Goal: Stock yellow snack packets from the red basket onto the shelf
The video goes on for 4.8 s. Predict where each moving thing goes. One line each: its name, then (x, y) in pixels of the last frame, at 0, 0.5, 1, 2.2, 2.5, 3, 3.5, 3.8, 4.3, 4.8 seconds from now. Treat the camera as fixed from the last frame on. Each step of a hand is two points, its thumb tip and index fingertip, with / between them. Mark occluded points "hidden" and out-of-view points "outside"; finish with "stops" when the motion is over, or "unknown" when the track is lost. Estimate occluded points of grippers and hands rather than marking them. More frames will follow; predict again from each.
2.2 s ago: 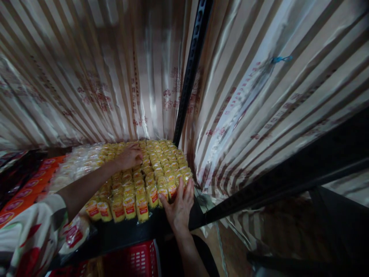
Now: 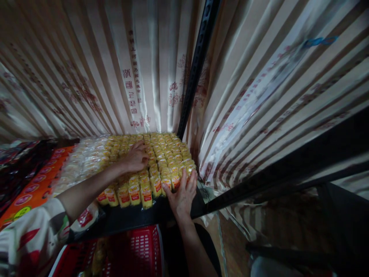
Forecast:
left hand: (147, 160)/(148, 162) (148, 162)/(148, 164) (147, 161)/(147, 163) (150, 160)/(149, 163) (150, 159)/(149, 162) (152, 171)/(148, 170) (154, 169)/(152, 168) (154, 166)/(151, 167) (155, 189)/(151, 190) (153, 184)/(154, 183)

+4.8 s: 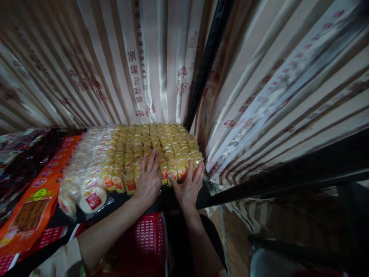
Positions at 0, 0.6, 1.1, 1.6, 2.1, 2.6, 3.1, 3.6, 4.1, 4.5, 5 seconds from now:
left hand: (159, 174)/(160, 174) (156, 188)/(159, 180) (160, 210)/(159, 191) (155, 205)/(160, 192) (157, 208)/(162, 196) (156, 210)/(163, 200) (155, 224)/(162, 213) (154, 216)/(160, 196) (158, 210)/(160, 192) (159, 207)/(159, 190) (159, 207)/(159, 191)

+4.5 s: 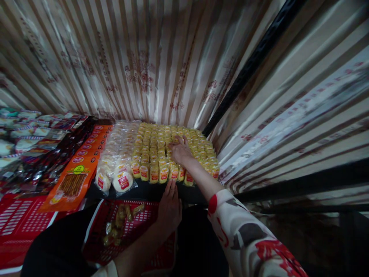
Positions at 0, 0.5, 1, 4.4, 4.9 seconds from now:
right hand: (173, 150)/(169, 149) (171, 145)/(167, 146) (171, 142)/(167, 142) unknown

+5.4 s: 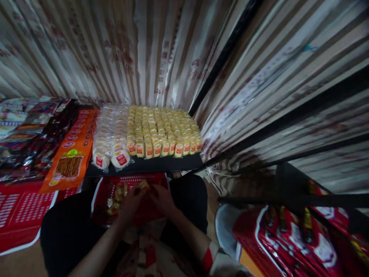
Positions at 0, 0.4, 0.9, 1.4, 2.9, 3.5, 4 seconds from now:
yellow snack packet with red label: (144, 185) (161, 171) (169, 156) (173, 153) (173, 150) stops
left hand: (146, 189)/(144, 186) (163, 176)/(160, 171) (170, 157)/(169, 154) (172, 154)/(171, 150) (175, 155)/(174, 151) (174, 157)/(174, 151) (174, 161)/(176, 151)
right hand: (151, 194)/(148, 188) (164, 179)/(163, 174) (180, 164)/(178, 156) (183, 160)/(181, 151) (185, 159)/(182, 150) (184, 159)/(182, 150) (184, 160)/(180, 152)

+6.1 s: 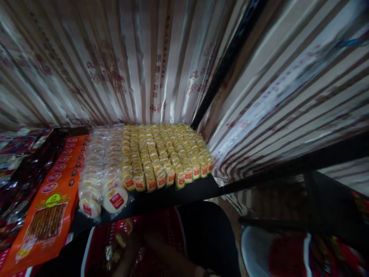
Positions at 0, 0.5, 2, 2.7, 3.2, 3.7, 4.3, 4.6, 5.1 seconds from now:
yellow snack packet with red label: hidden (154, 238) (177, 214) (173, 190) (172, 183) stops

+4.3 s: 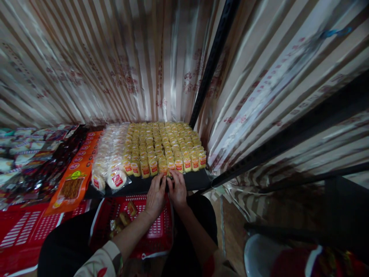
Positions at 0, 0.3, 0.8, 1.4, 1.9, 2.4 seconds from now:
left hand: (160, 188)/(167, 177) (157, 192)/(167, 181) (152, 156)/(157, 153) (161, 149)/(159, 151) (155, 143)/(155, 145) (158, 145)/(158, 148)
right hand: (170, 179)/(169, 170) (167, 175)/(171, 166) stops

